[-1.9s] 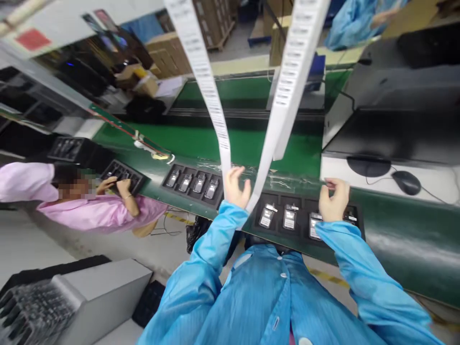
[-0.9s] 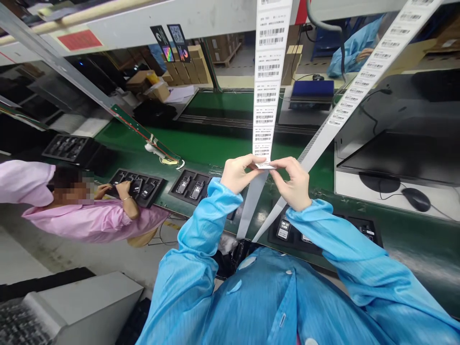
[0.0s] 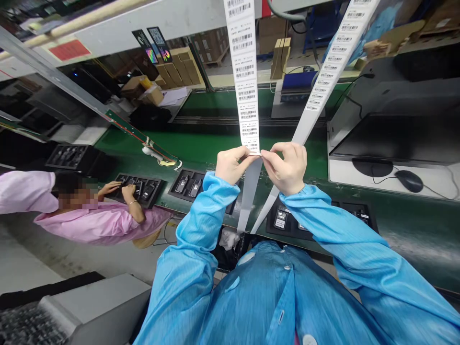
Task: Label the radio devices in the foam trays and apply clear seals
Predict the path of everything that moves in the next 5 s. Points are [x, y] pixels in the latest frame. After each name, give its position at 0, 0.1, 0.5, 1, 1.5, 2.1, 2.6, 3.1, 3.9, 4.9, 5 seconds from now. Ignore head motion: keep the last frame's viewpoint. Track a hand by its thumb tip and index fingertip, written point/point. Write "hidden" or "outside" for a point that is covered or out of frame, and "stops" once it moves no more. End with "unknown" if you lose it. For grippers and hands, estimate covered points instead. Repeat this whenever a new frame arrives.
black foam tray with four radios: [316, 221] [316, 221] [316, 221] [316, 221] [316, 221] [316, 221] [316, 221] [316, 221] [313, 216] [315, 227] [316, 235]
wide barcode label strip: [248, 105] [247, 107] [275, 183] stops
white barcode label: [254, 153] [253, 155] [301, 177] [366, 221] [361, 229] [358, 229] [358, 230] [358, 230] [357, 229] [363, 248] [372, 267]
left hand: [260, 156]/[254, 159] [259, 157]/[254, 159] [231, 159]/[236, 144] [328, 239]/[328, 233] [363, 253]/[361, 236] unknown
right hand: [265, 157]/[262, 155] [264, 157]/[262, 155] [311, 180]/[312, 177] [374, 220]/[373, 221] [366, 226]/[364, 228] [363, 227]/[361, 228] [363, 227]/[361, 229] [361, 229]/[361, 229] [369, 248]/[360, 228] [382, 255]/[382, 256] unknown

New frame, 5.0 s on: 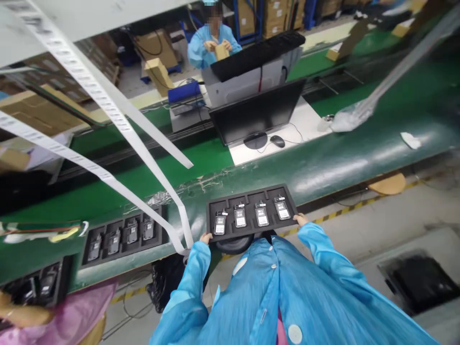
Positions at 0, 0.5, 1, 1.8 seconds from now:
black foam tray with four radios: [251, 213] [313, 221] [437, 202] outside
white barcode label: [283, 214] [365, 235] outside outside
left hand: [214, 229]/[213, 230] [265, 233]/[266, 217] [377, 216]/[358, 197] unknown

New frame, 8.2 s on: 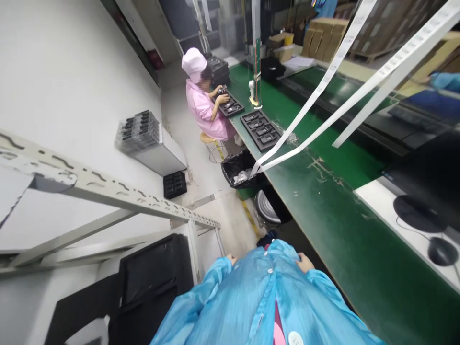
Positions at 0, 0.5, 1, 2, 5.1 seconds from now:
black foam tray with four radios: [261, 129] [261, 129] [261, 129] [261, 129] [302, 191]
narrow barcode label strip: [359, 96] [359, 96] [359, 96] [411, 74] [362, 112]

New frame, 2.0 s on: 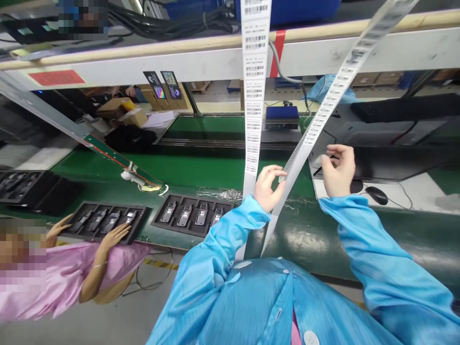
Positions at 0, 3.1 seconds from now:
black foam tray with four radios: [195, 215] [304, 237]
narrow barcode label strip: [316, 127] [280, 150]
left hand: [283, 181]/[286, 175] [239, 236]/[234, 231]
right hand: [322, 158]/[328, 149] [351, 267]/[356, 264]

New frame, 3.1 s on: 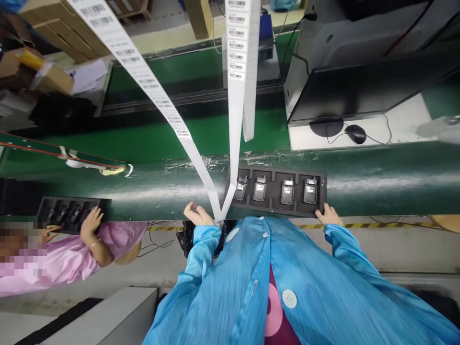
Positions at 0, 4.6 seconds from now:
right hand: [316, 209]/[322, 205] [321, 196]/[326, 197]

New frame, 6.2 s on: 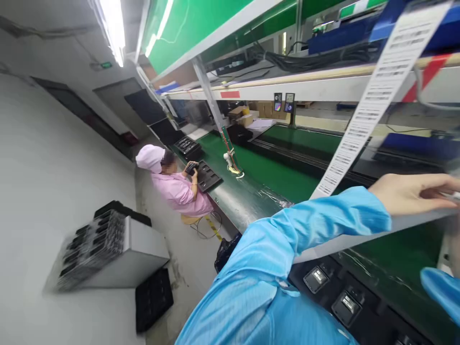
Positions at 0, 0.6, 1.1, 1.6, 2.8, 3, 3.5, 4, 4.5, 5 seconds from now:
wide barcode label strip: [359, 129] [359, 129] [359, 129] [359, 129] [359, 129] [359, 129] [337, 163] [331, 167] [333, 179] [334, 192]
narrow barcode label strip: [410, 220] [412, 212] [415, 203] [396, 212] stops
small white serial sticker: hidden hidden [434, 274] [330, 274] [329, 270] stops
white barcode label: hidden hidden [325, 190] [325, 190] [325, 190] [325, 190] [325, 194] [325, 201] [327, 202] [341, 206]

